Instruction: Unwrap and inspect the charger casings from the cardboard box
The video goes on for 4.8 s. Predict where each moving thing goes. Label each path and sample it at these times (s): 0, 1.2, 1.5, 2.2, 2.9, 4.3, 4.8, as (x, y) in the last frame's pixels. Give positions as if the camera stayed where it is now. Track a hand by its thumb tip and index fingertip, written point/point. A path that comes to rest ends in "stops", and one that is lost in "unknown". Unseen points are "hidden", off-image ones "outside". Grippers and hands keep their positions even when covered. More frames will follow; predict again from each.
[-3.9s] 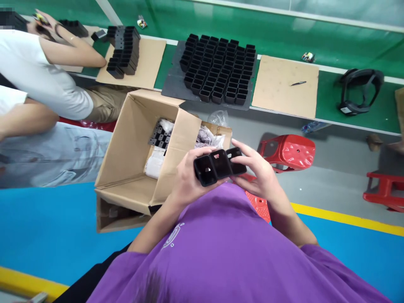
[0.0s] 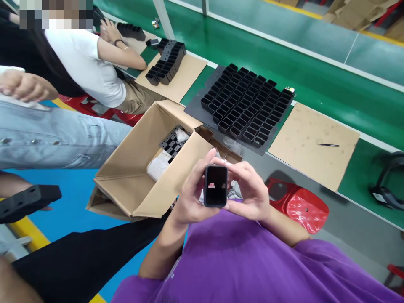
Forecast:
black charger casing: (216, 185) (206, 184) (203, 189) (200, 190) (195, 193) (198, 176) (201, 176)
left hand: (227, 202)/(211, 154) (217, 197)/(202, 154) (217, 203)/(203, 160) (214, 204)/(200, 163) (211, 201)/(185, 168) (212, 193)/(181, 159) (209, 190)/(181, 160)
right hand: (220, 208)/(228, 165) (212, 204)/(215, 166) (207, 210)/(216, 172) (208, 208)/(205, 191) (211, 204)/(204, 193) (213, 188)/(204, 157) (213, 181)/(198, 155)

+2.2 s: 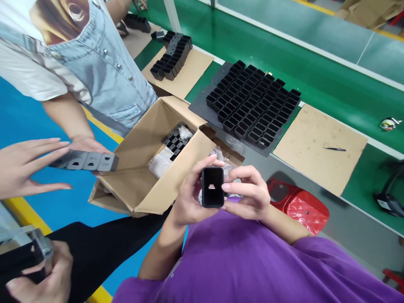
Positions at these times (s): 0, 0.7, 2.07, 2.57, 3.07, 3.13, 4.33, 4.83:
black charger casing: (213, 187) (210, 189) (210, 173) (213, 172) (212, 170) (212, 170) (222, 91) (217, 97)
left hand: (225, 202)/(213, 159) (222, 199)/(200, 164) (223, 190)/(196, 155) (220, 187)/(196, 155) (216, 182)/(194, 152) (215, 181)/(193, 152) unknown
right hand: (221, 205)/(222, 188) (225, 201)/(222, 189) (225, 185)/(217, 154) (225, 178)/(210, 151) (223, 173)/(209, 149) (222, 173)/(209, 148) (229, 88)/(209, 84) (224, 88)/(216, 79)

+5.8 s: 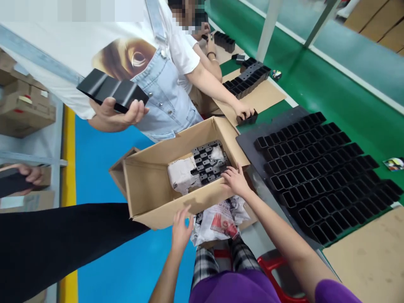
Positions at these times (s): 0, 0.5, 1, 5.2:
left hand: (192, 217)/(192, 209) (198, 176)/(197, 172) (207, 180)/(205, 167) unknown
right hand: (222, 180)/(220, 175) (221, 183)/(224, 182) (221, 181)/(226, 185) outside

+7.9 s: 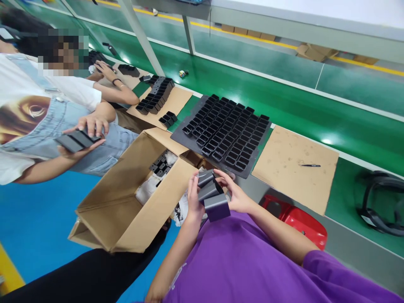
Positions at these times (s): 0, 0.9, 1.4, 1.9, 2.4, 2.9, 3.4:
stack of black charger casings: (213, 195) (225, 222) (225, 204) (247, 189) (275, 158) stops
right hand: (214, 206)/(213, 171) (248, 248)/(213, 207) (233, 215)/(220, 189) (245, 201)/(244, 179) (270, 167)/(271, 153) (278, 158)/(281, 148) (287, 152)/(290, 149)

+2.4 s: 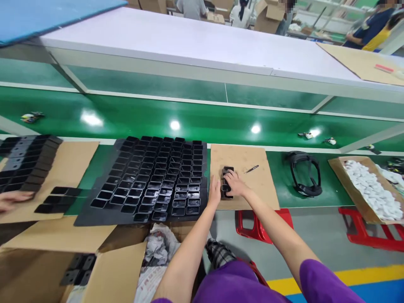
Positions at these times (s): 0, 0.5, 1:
left hand: (220, 179)/(217, 175) (220, 178)/(217, 171) (224, 174)/(222, 168)
right hand: (227, 194)/(222, 178) (229, 184)/(227, 172) (233, 174)/(235, 167)

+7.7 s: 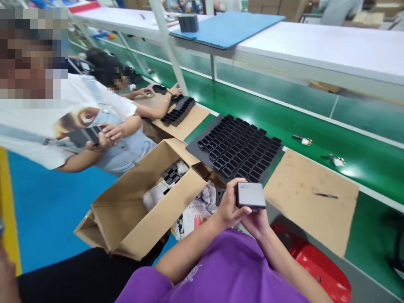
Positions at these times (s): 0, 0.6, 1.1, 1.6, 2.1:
stack of black charger casings: (249, 196) (222, 204) (245, 188) (263, 193) (268, 193)
black charger casing: hidden (194, 199) (188, 195) (200, 205) (213, 205)
left hand: (249, 213)/(241, 181) (196, 203)/(194, 197) (179, 201)/(193, 185) (196, 202)/(199, 189) (223, 206)/(217, 187)
right hand: (254, 196)/(244, 193) (231, 196)/(225, 195) (272, 183)/(244, 172) (285, 190)/(257, 173) (290, 187)/(259, 171)

